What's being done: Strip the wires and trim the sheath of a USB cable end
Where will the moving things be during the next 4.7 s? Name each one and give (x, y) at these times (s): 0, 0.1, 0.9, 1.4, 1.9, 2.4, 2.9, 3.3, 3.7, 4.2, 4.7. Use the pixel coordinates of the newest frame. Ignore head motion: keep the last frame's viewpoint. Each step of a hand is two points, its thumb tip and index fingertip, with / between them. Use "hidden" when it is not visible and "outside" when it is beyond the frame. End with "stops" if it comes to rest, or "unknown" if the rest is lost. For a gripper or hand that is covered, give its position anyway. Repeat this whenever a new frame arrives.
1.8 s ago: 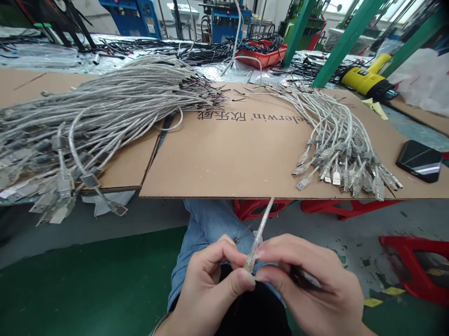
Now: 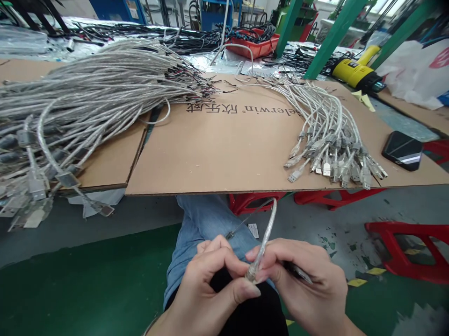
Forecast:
silver USB cable: (267, 233) (267, 232) (260, 226) (261, 227) (257, 225) (255, 226) (254, 225) (263, 232) (254, 224) (258, 228) (256, 227)
small dark metal snips: (297, 272) (296, 270) (257, 266) (257, 267) (256, 264) (256, 255) (254, 253) (258, 258) (257, 253) stops
left hand: (262, 279)/(248, 291) (260, 279)/(247, 295) (248, 265)/(245, 275) (246, 265)/(241, 273) (243, 261)/(237, 272) (245, 259)/(236, 276) (243, 260)/(236, 275) (246, 263)/(240, 279) (248, 259)/(238, 273) (245, 260)/(240, 277) (242, 260)/(236, 276)
right hand: (253, 252)/(255, 284) (254, 256)/(258, 284) (261, 264)/(242, 284) (268, 265)/(241, 279) (260, 260)/(236, 278) (267, 256)/(244, 273) (267, 254)/(242, 271) (258, 261)/(251, 295) (267, 254)/(243, 269) (266, 258)/(249, 281) (259, 256)/(257, 290)

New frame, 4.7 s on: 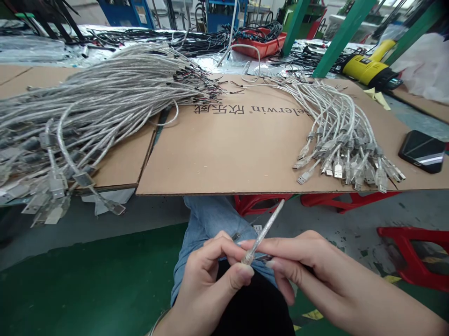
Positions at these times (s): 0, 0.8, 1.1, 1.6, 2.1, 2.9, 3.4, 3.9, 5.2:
silver USB cable: (266, 230) (264, 228) (266, 229) (263, 226) (262, 227) (263, 228) (263, 225) (257, 224) (263, 229)
small dark metal snips: (267, 258) (267, 257) (265, 258) (302, 262) (305, 254) (279, 259) (280, 228) (280, 252) (283, 260)
left hand: (252, 262)/(245, 278) (252, 262)/(247, 277) (253, 263)/(248, 274) (256, 258)/(249, 266) (259, 265)/(245, 274) (261, 272)/(257, 278) (254, 253)/(256, 294) (249, 257)/(244, 274) (249, 265)/(243, 279)
right hand: (270, 259)/(267, 294) (281, 256)/(264, 280) (280, 264)/(262, 283) (267, 260)/(258, 253) (268, 255)/(270, 266) (257, 226)/(272, 260) (244, 231)/(264, 250) (265, 224)/(258, 248) (260, 263)/(265, 306)

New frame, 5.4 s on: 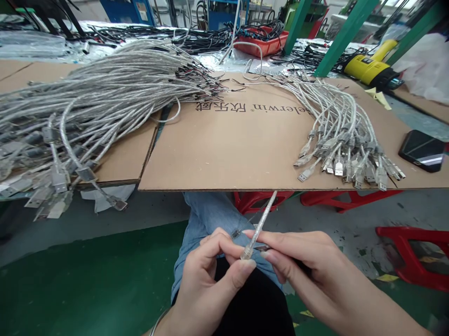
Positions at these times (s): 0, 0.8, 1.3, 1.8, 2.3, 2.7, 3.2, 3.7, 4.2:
silver USB cable: (261, 223) (267, 228) (266, 227) (265, 225) (271, 227) (272, 225) (264, 219) (268, 224) (269, 221)
small dark metal snips: (265, 248) (270, 267) (289, 261) (274, 260) (272, 266) (269, 261) (285, 228) (266, 259) (279, 258)
left hand: (250, 258)/(244, 274) (254, 261)/(247, 275) (249, 249)/(253, 286) (244, 247)/(253, 284) (248, 249)/(258, 278) (247, 252)/(255, 269) (255, 252)/(252, 263) (252, 247)/(251, 265) (252, 250)/(250, 264)
right hand: (267, 252)/(253, 270) (265, 267)/(244, 282) (269, 264)/(240, 258) (269, 263)/(255, 295) (270, 261)/(248, 284) (269, 259)/(251, 286) (258, 228)/(258, 260) (266, 262)/(256, 286) (264, 251)/(253, 287)

